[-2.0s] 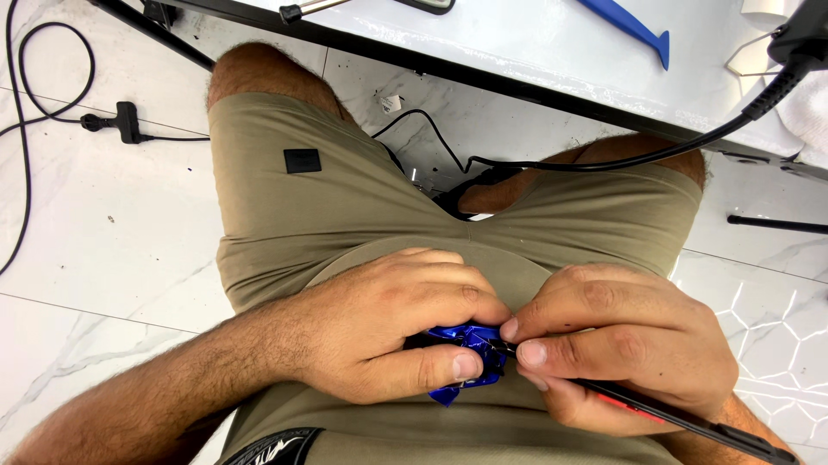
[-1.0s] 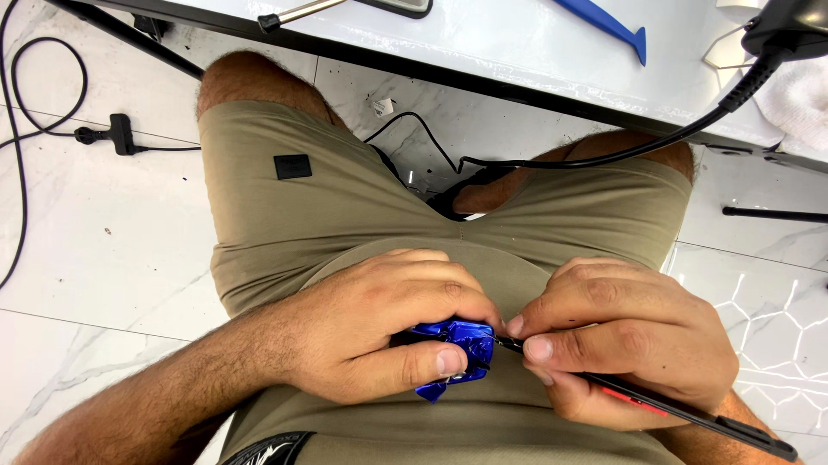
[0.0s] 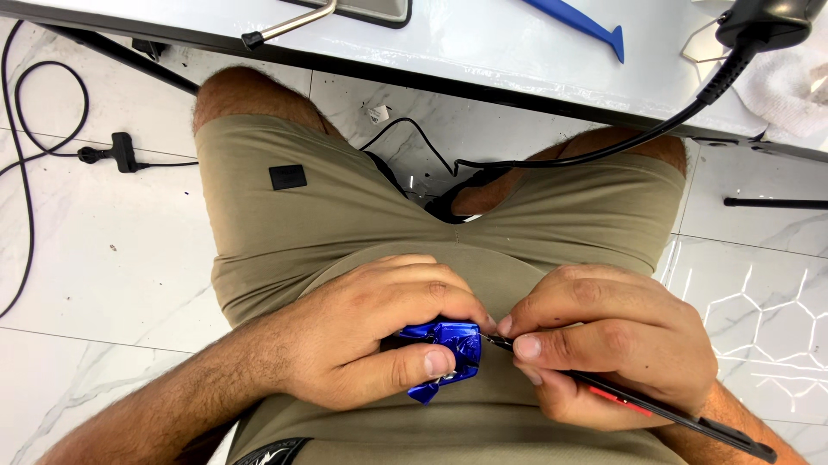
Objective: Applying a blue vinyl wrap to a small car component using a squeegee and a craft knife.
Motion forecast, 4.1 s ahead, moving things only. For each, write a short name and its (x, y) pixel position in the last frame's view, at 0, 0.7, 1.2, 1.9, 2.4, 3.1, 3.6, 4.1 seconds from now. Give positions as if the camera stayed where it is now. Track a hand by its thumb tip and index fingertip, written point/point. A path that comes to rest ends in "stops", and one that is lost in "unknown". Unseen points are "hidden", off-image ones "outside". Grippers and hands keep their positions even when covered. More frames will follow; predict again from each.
small car part wrapped in blue vinyl: (444, 345) (444, 343) (448, 331) (442, 321) stops
black and red craft knife: (624, 395) (622, 401) (605, 409) (582, 406) stops
left hand: (449, 353)/(485, 330) (454, 358)/(483, 331) (459, 353)/(484, 306) (450, 343)/(468, 291) (450, 343)/(473, 292) (447, 344)/(469, 294) (441, 361)/(464, 299) (441, 347)/(461, 293)
right hand: (529, 352)/(528, 352) (527, 354)/(527, 351) (512, 343)/(517, 341) (501, 344)/(508, 336) (505, 343)/(513, 338) (506, 348)/(514, 342) (502, 349)/(509, 346) (502, 342)/(507, 339)

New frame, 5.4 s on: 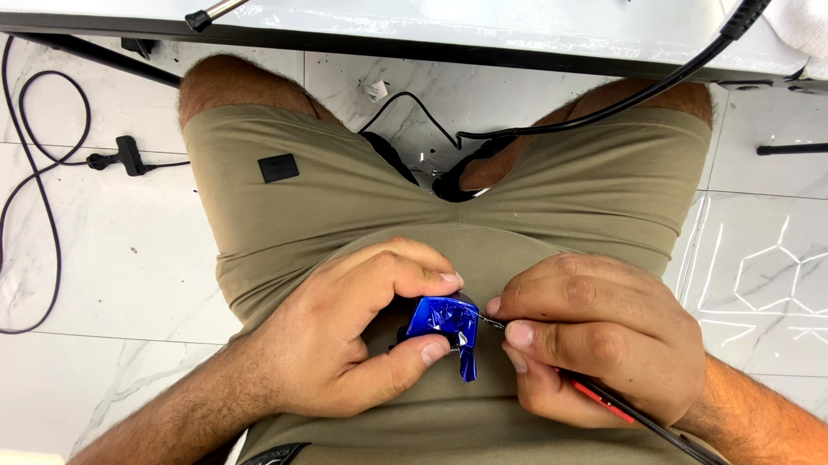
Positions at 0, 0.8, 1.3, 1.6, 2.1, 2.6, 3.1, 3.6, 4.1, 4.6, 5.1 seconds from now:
small car part wrapped in blue vinyl: (440, 320) (434, 322) (430, 320) (430, 317) (429, 318) (425, 321) (421, 321) (418, 319) stops
black and red craft knife: (605, 398) (599, 404) (593, 390) (593, 388) (594, 386) (589, 391) (583, 391) (579, 393) (572, 390) stops
left hand: (437, 344)/(449, 285) (419, 352)/(436, 300) (424, 371)/(462, 288) (422, 370)/(455, 281) (421, 373)/(452, 282) (419, 378)/(447, 286) (422, 379)/(453, 286) (421, 378)/(448, 284) (422, 381)/(439, 280) (422, 378)/(429, 274) (424, 379)/(429, 276)
right hand: (513, 334)/(520, 334) (507, 336)/(510, 342) (499, 324)/(505, 335) (499, 323)/(506, 332) (504, 325)/(508, 330) (498, 328)/(504, 333) (492, 325)/(506, 335) (486, 327)/(493, 327) (479, 325)/(488, 322) (478, 325)/(487, 323) (482, 324)/(495, 327)

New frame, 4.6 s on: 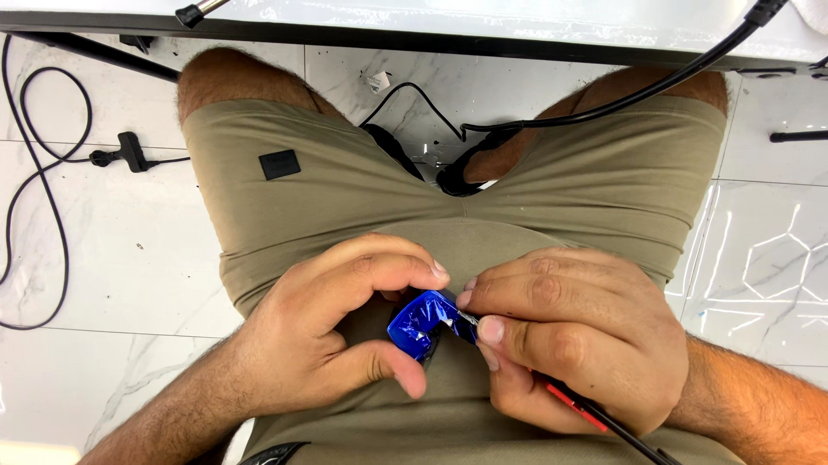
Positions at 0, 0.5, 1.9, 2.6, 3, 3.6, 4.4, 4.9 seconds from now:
small car part wrapped in blue vinyl: (418, 320) (419, 321) (419, 317) (427, 342) (424, 347) (418, 335) (421, 328) (419, 317)
black and red craft knife: (580, 403) (582, 405) hidden (574, 421) (554, 412) (557, 426) (573, 413) (567, 401)
left hand: (427, 386)/(434, 278) (429, 388)/(434, 280) (426, 389)/(434, 272) (452, 418)/(439, 303) (443, 419)/(438, 313) (430, 418)/(428, 302) (442, 401)/(437, 296) (436, 394)/(436, 289)
right hand: (485, 332)/(495, 330) (489, 331)/(503, 335) (515, 342)/(524, 345) (459, 355)/(513, 374) (471, 355)/(518, 368) (478, 365)/(514, 388) (475, 362)/(516, 383) (466, 354)/(515, 373)

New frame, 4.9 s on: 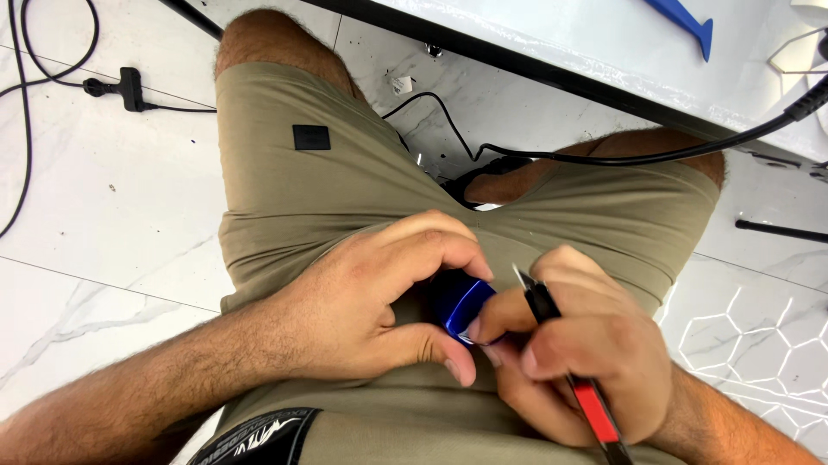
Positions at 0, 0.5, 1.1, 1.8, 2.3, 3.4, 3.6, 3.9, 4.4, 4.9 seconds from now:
black and red craft knife: (591, 406) (631, 419) (629, 407) (637, 425) (669, 413) (655, 425) (663, 435) (738, 416) (635, 421) (778, 432)
left hand: (475, 378)/(484, 282) (478, 380)/(491, 291) (475, 391)/(487, 288) (472, 376)/(477, 284) (471, 378)/(471, 267) (476, 365)/(491, 267) (478, 373)/(495, 275) (479, 360)/(483, 256) (464, 370)/(475, 265) (474, 370)/(482, 265)
right hand: (494, 349)/(544, 373) (535, 380)/(559, 409) (526, 337)/(584, 368) (528, 353)/(590, 393) (537, 361)/(628, 365) (542, 352)/(587, 385) (543, 368)/(595, 401) (556, 369)/(684, 375) (508, 361)/(590, 388) (580, 396)/(745, 376)

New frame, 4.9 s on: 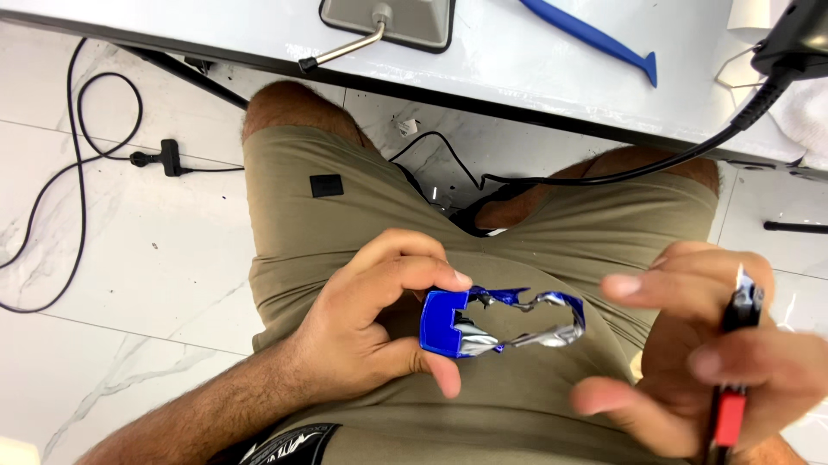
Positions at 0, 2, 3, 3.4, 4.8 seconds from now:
small car part wrapped in blue vinyl: (442, 323) (433, 321) (428, 290) (446, 286) (473, 231)
black and red craft knife: (730, 411) hidden (580, 330) (583, 341) (617, 293)
left hand: (468, 380)/(464, 285) (455, 361)/(461, 294) (449, 351)/(451, 241) (456, 343)/(418, 246) (464, 260)/(462, 208)
right hand: (564, 396)/(693, 362) (823, 398)/(817, 334) (489, 293)/(509, 252) (497, 302)/(502, 271) (505, 257)/(579, 261)

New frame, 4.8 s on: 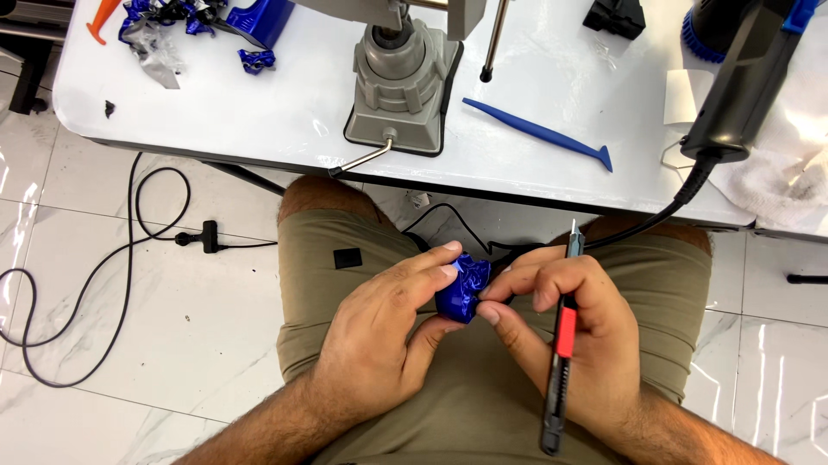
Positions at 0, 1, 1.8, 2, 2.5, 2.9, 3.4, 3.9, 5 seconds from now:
small car part wrapped in blue vinyl: (461, 289) (464, 279) (448, 279) (437, 271) (421, 268) (490, 271) (494, 298) (475, 274) (479, 277)
black and red craft knife: (565, 333) (572, 298) (575, 163) (549, 83) (533, 88) stops
left hand: (457, 315)/(451, 271) (458, 303)/(448, 268) (459, 300)/(432, 261) (450, 296)/(421, 260) (446, 308)/(386, 263) (464, 346)/(438, 291) (467, 331)/(465, 326) (440, 273)/(433, 272) (460, 285)/(452, 287)
right hand: (487, 310)/(542, 311) (492, 290)/(540, 276) (580, 163)/(578, 154) (570, 98)/(584, 104) (488, 309)/(457, 267) (514, 309)/(475, 247) (512, 323)/(472, 275) (500, 268)/(483, 299) (496, 264)/(484, 302)

